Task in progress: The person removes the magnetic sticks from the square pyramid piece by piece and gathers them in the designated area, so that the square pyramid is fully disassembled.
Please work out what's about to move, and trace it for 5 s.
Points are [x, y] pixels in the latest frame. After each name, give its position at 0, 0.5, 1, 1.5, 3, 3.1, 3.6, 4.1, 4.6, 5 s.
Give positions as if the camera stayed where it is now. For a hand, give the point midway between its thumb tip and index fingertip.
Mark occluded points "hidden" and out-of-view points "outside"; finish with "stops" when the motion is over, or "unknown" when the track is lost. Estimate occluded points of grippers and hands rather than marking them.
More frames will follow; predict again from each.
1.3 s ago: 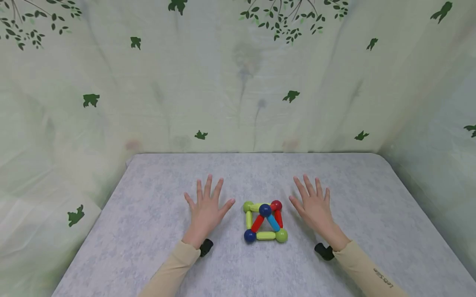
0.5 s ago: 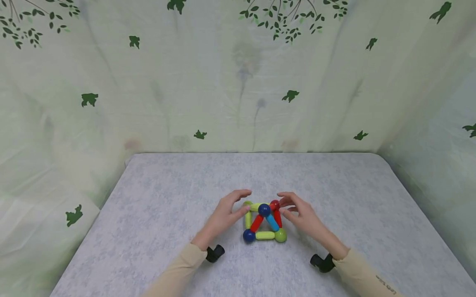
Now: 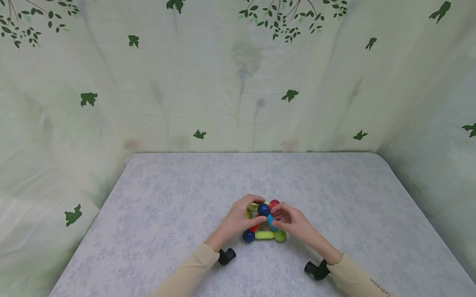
red magnetic stick: [270, 206] [269, 206] [269, 205] [270, 207] [266, 219] [265, 219] [265, 222] [261, 223] [247, 226] [246, 225]
lime green magnetic stick: [254, 207] [253, 207] [250, 203] [251, 203] [269, 203] [269, 203] [268, 205] [269, 207] [268, 218] [267, 219]
red magnetic stick: [254, 228] [253, 228] [250, 222] [251, 223] [250, 205] [249, 204] [249, 203] [249, 201] [269, 204] [269, 205]
light blue magnetic stick: [271, 221] [270, 221] [268, 221] [268, 223] [248, 225] [248, 224] [247, 224] [245, 222] [252, 207] [251, 207]
lime green magnetic ball: [246, 206] [246, 207] [246, 208] [247, 208] [272, 203] [273, 203] [273, 206] [276, 209] [273, 233] [271, 235]
right hand: [264, 217] [262, 218] [261, 219] [265, 206] [257, 218] [257, 219] [265, 207] [259, 207] [260, 219] [258, 219]

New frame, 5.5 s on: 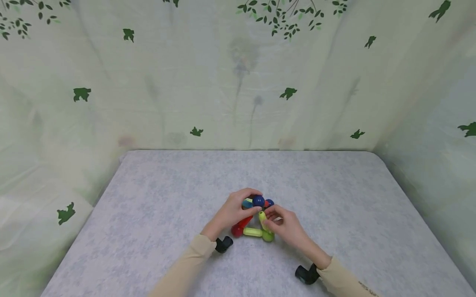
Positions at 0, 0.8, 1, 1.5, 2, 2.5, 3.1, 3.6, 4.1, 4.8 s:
magnetic stick-and-ball pyramid frame: [254, 221] [259, 226] [258, 228] [258, 229] [257, 230] [257, 230] [260, 233] stops
dark blue magnetic ball: [258, 201] [262, 203] [263, 205] [259, 197] [245, 191] [237, 183] [242, 175] [247, 171] stops
lime green magnetic stick: [263, 219] [262, 229] [260, 231] [260, 232] [257, 236] [257, 236] [257, 240] [255, 242] [255, 242] [255, 238]
red magnetic stick: [266, 205] [270, 210] [272, 213] [270, 216] [271, 222] [271, 222] [275, 230] stops
light blue magnetic stick: [247, 205] [253, 205] [255, 207] [257, 212] [259, 215] [259, 215] [264, 219] stops
lime green magnetic ball: [268, 236] [261, 245] [258, 248] [257, 249] [254, 253] [254, 253] [251, 255] [248, 257] [248, 257] [246, 251]
left hand: [255, 202] [257, 203] [260, 206] [256, 198] [243, 191] [234, 184] [238, 174] [242, 170] [241, 167] [237, 187]
right hand: [256, 216] [260, 210] [261, 213] [261, 216] [267, 219] [257, 204] [261, 210] [263, 214] stops

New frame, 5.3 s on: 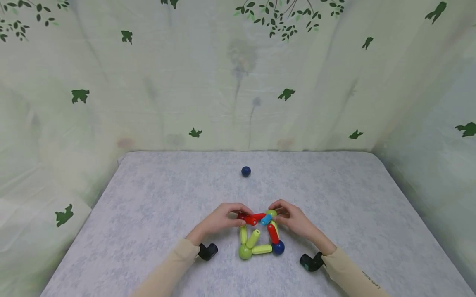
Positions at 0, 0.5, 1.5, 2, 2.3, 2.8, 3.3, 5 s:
red magnetic stick: [251, 220] [253, 215] [230, 189] [216, 177] stops
lime green magnetic stick: [254, 239] [254, 239] [253, 237] [253, 237] [253, 237] [253, 237] [253, 237] [218, 195]
left hand: [243, 219] [246, 215] [223, 189] [208, 176] [207, 176] [207, 181] [240, 226] [213, 195]

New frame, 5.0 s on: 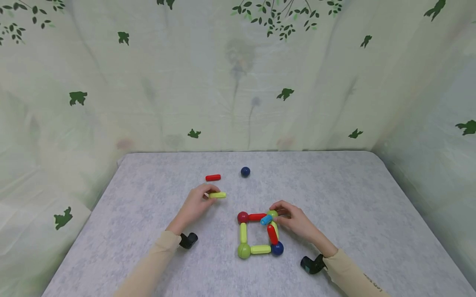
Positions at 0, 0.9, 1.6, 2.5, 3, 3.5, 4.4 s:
magnetic stick-and-ball pyramid frame: [259, 233] [259, 233] [259, 233] [259, 233] [258, 232] [259, 218] [258, 218]
lime green magnetic stick: [217, 196] [213, 182] stops
red magnetic stick: [272, 234] [272, 234] [272, 234] [272, 234] [269, 234] [258, 222] [249, 213]
lime green magnetic ball: [244, 251] [244, 251] [244, 251] [244, 251] [239, 246] [236, 208] hidden
left hand: [212, 196] [206, 182] [206, 178] [231, 198] [257, 226] [252, 223] [243, 214]

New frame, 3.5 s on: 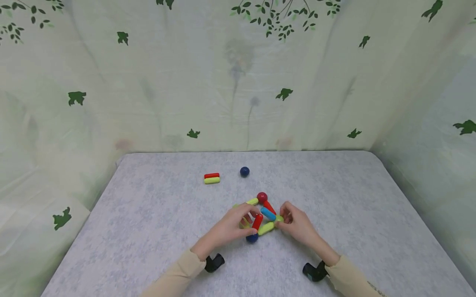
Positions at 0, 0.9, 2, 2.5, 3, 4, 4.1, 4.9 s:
red magnetic stick: [257, 222] [248, 213] [212, 184] stops
light blue magnetic stick: [268, 214] [266, 218] [265, 218] [265, 223] [265, 223] [263, 227] [261, 225] [241, 211]
left hand: [252, 223] [243, 214] [202, 185] [201, 184] [229, 197] [260, 231] [259, 229] [239, 212]
right hand: [271, 219] [268, 225] [259, 197] [261, 202] [262, 203] stops

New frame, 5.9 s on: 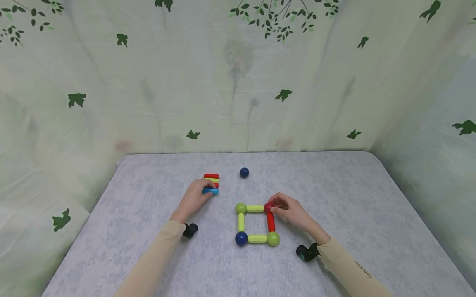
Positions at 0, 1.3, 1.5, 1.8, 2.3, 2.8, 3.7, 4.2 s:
lime green magnetic ball: [241, 209] [241, 209] [241, 208] [241, 208] [243, 206] [241, 207] [238, 198] [241, 183]
left hand: [208, 191] [239, 207] [242, 208] [243, 209] [244, 207] [237, 209] [236, 198] [238, 182]

